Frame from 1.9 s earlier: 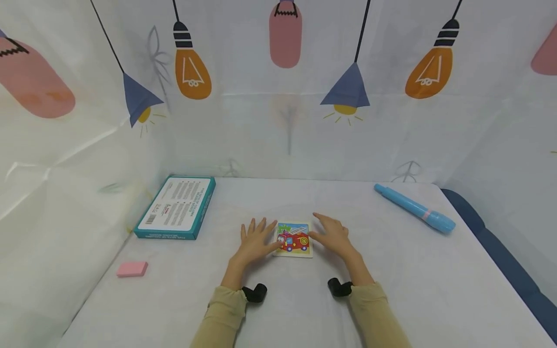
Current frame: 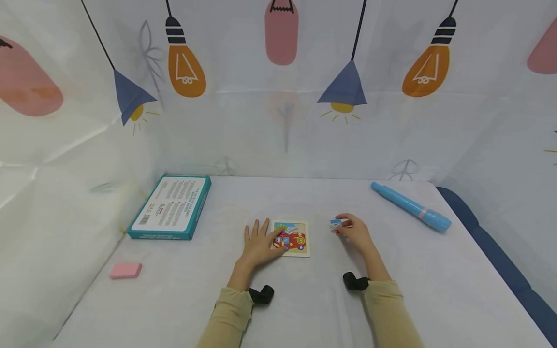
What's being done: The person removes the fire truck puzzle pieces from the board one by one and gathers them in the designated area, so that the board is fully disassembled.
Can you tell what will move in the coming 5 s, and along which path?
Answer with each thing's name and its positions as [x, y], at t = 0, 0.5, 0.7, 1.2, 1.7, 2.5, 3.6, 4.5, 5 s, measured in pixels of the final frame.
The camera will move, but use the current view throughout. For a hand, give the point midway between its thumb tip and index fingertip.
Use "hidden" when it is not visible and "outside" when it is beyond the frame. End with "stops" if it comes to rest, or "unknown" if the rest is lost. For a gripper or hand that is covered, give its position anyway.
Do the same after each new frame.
blue sky puzzle piece with red tab: [336, 224] [360, 224] [367, 225] [382, 227] stops
blue ladder puzzle piece with green tab: [292, 227] [292, 227] [292, 227] [292, 227] [292, 227] [292, 227] [292, 227] [290, 224] [319, 218]
right hand: [340, 224] [367, 227] [374, 228] [390, 229] [390, 227] [335, 220] [296, 232] [294, 225] [325, 218]

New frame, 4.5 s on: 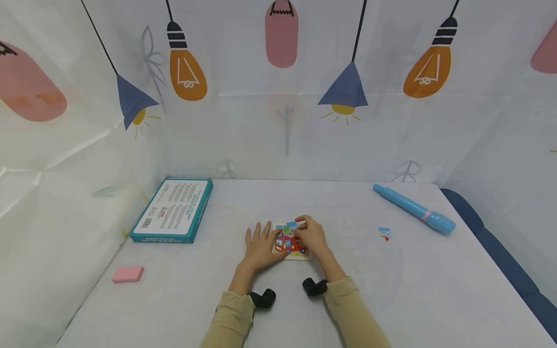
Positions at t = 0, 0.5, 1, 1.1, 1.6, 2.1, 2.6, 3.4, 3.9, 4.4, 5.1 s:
blue ladder puzzle piece with green tab: [292, 226] [320, 220] [345, 224] [349, 225] [363, 229] [370, 230] stops
right hand: [296, 227] [327, 220] [353, 226] [358, 227] [373, 231] [380, 233] [381, 233] [342, 222] [313, 223] [292, 232] [282, 235]

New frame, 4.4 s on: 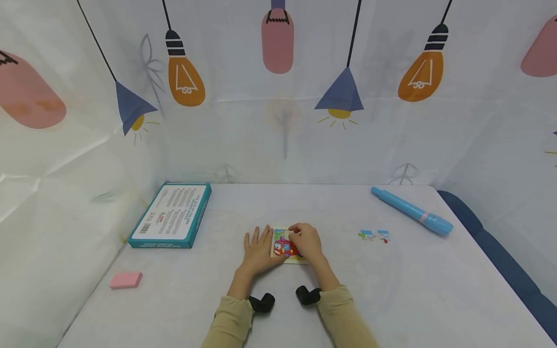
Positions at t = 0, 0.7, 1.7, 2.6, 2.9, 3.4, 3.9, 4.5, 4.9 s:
green tree puzzle piece: [278, 234] [277, 233] [314, 224] [347, 232] [352, 233] stops
right hand: [290, 235] [280, 238] [317, 224] [354, 232] [361, 233] [362, 234] [358, 230] [334, 231] [317, 236]

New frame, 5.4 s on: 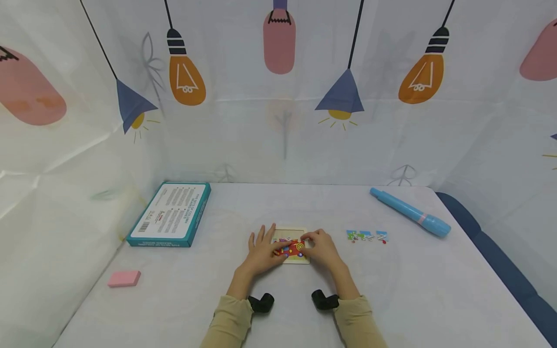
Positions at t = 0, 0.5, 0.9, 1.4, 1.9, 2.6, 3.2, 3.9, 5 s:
red puzzle piece with yellow hose reel: [299, 246] [299, 245] [307, 237] [341, 235] [368, 242] [382, 245] stops
right hand: [302, 248] [302, 247] [311, 239] [348, 235] [379, 244] [394, 248] [379, 238] [334, 232] [291, 247]

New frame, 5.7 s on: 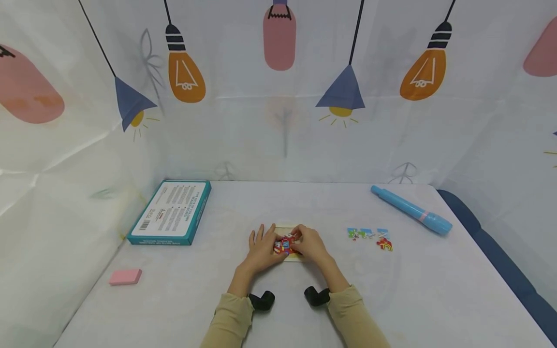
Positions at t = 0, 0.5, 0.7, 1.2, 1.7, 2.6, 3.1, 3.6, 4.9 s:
red truck body puzzle piece: [291, 241] [298, 235] [306, 233] [332, 234] [366, 245] [372, 247] stops
truck cab puzzle piece: [279, 243] [279, 243] [279, 243] [279, 243] [279, 243] [279, 243] [279, 243] [279, 243] [294, 235]
right hand: [292, 243] [303, 237] [310, 235] [338, 235] [374, 246] [375, 237] [339, 229] [307, 232] [296, 236]

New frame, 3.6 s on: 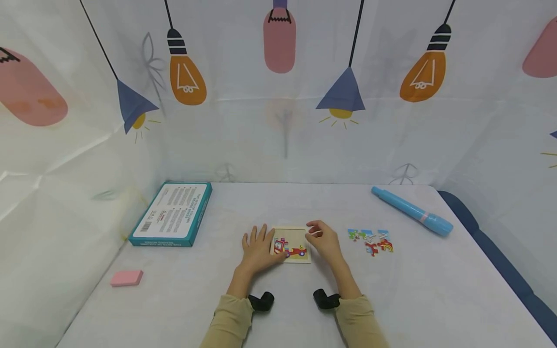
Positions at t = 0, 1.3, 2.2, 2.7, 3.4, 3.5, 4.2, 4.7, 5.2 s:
truck cab puzzle piece: [281, 243] [294, 236] [353, 243] [357, 243] [357, 245] [357, 245] [357, 245] [357, 245] hidden
truck rear wheel puzzle piece: [300, 253] [300, 253] [300, 253] [300, 253] [300, 253] [300, 253] [301, 253] [311, 245] [350, 242]
right hand: [308, 233] [296, 237] [359, 245] [364, 245] [323, 242] [315, 246] [301, 256] [313, 245] [353, 240]

